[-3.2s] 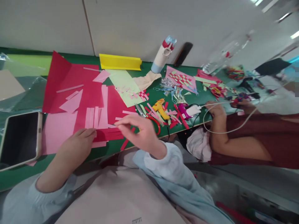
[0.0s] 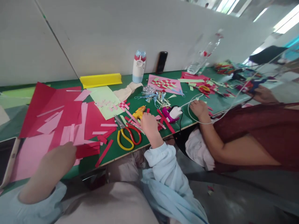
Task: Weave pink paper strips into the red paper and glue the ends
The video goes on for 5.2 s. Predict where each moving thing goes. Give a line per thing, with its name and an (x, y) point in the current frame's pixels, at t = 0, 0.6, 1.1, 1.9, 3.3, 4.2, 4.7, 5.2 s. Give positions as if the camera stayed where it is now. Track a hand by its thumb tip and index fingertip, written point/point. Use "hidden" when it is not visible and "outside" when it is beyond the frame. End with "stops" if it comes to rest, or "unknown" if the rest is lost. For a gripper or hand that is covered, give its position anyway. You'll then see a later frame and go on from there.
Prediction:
yellow glue gun: (139, 113) (129, 103) (93, 129) (104, 140) (93, 152) (97, 153) (97, 153) (84, 159)
red paper cut into strips: hidden hidden (86, 151) (86, 152) (77, 153) (80, 153) (78, 154) (78, 151)
right hand: (143, 119)/(143, 118) (135, 112)/(134, 107) (99, 136)/(100, 134) (99, 149)/(99, 152) (84, 163)/(93, 163) (87, 163)/(93, 170) (89, 159)/(97, 167) (82, 166)/(91, 174)

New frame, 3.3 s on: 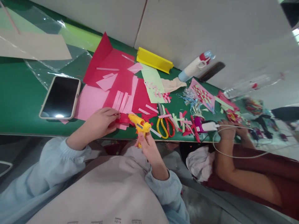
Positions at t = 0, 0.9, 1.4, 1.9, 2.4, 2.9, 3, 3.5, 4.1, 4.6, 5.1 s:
yellow glue gun: (140, 124) (150, 128) (146, 127) (133, 127) (133, 126) (134, 126) (134, 126) (132, 127) (131, 127) (132, 126) (134, 125)
left hand: (118, 124)/(120, 119) (119, 120)/(120, 120) (118, 120)/(117, 122) (117, 120)/(114, 125) (116, 120)/(114, 124) stops
right hand: (139, 132)/(136, 134) (154, 134)/(147, 141) (150, 131)/(144, 139) (137, 133)/(135, 142) (135, 132)/(133, 140) (136, 132)/(135, 141) (136, 132)/(135, 141) (132, 133)/(132, 140) (132, 132)/(133, 140) (134, 132)/(133, 138) (137, 131)/(134, 137)

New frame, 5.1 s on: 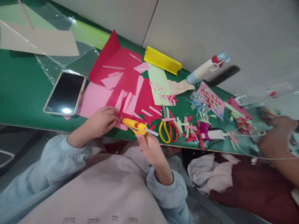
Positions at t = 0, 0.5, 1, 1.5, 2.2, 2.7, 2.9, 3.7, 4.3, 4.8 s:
yellow glue gun: (135, 126) (134, 126) (133, 126) (153, 126) (117, 69) (107, 74) (108, 74) (108, 86) (119, 94) (152, 106)
red paper cut into strips: (130, 117) (129, 117) (129, 117) (124, 121) (129, 122) (126, 122) (126, 122) hidden hidden (130, 121)
right hand: (137, 133)/(135, 139) (137, 132)/(136, 139) (135, 132)/(135, 140) (164, 129)/(145, 138) (129, 65)/(113, 95) (114, 67)/(109, 96) (115, 70)/(109, 97) (117, 79)/(110, 107) (123, 93)/(118, 112) (163, 107)/(144, 118)

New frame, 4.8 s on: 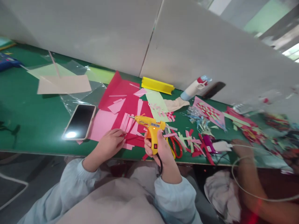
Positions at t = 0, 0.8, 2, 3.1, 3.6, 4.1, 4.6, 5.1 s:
yellow glue gun: (151, 126) (145, 148) (138, 146) (137, 146) (138, 145) (137, 147) (146, 143) (163, 141)
right hand: (160, 127)/(146, 137) (151, 152)/(145, 162) (142, 151)/(140, 164) (139, 151)/(137, 161) (139, 151)/(140, 160) (137, 153)/(138, 160) (148, 150)/(147, 159) (164, 147)/(158, 156)

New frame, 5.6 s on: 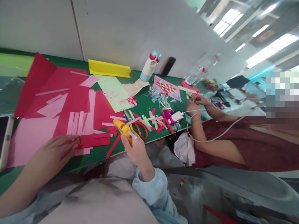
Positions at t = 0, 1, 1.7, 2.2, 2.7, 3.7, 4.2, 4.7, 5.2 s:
yellow glue gun: (123, 129) (110, 123) (110, 123) (110, 124) (110, 123) (113, 120) (110, 138) (94, 146) (92, 147)
left hand: (75, 149)/(79, 143) (68, 150)/(77, 146) (69, 148)/(78, 145) (78, 151)/(80, 150) (77, 148)/(79, 142) (77, 144)/(78, 148) (75, 145)/(77, 150) stops
right hand: (122, 135)/(123, 137) (112, 130)/(118, 124) (111, 132)/(118, 126) (112, 132)/(118, 127) (112, 132)/(118, 127) (114, 125)/(113, 123) (114, 140)/(114, 149) (98, 150)/(102, 160) (94, 152)/(97, 160)

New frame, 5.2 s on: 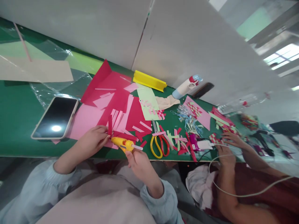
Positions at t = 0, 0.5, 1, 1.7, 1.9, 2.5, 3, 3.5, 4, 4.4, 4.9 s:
yellow glue gun: (123, 144) (122, 145) (125, 144) (124, 146) (123, 145) (123, 146) (142, 133) (141, 117) (136, 118) stops
right hand: (126, 149)/(123, 157) (124, 152)/(122, 154) (129, 149)/(128, 160) (126, 151)/(125, 157) (126, 150)/(125, 155) (126, 151)/(124, 157) (144, 138)/(144, 139) (140, 123)/(147, 121) (135, 126)/(142, 122) stops

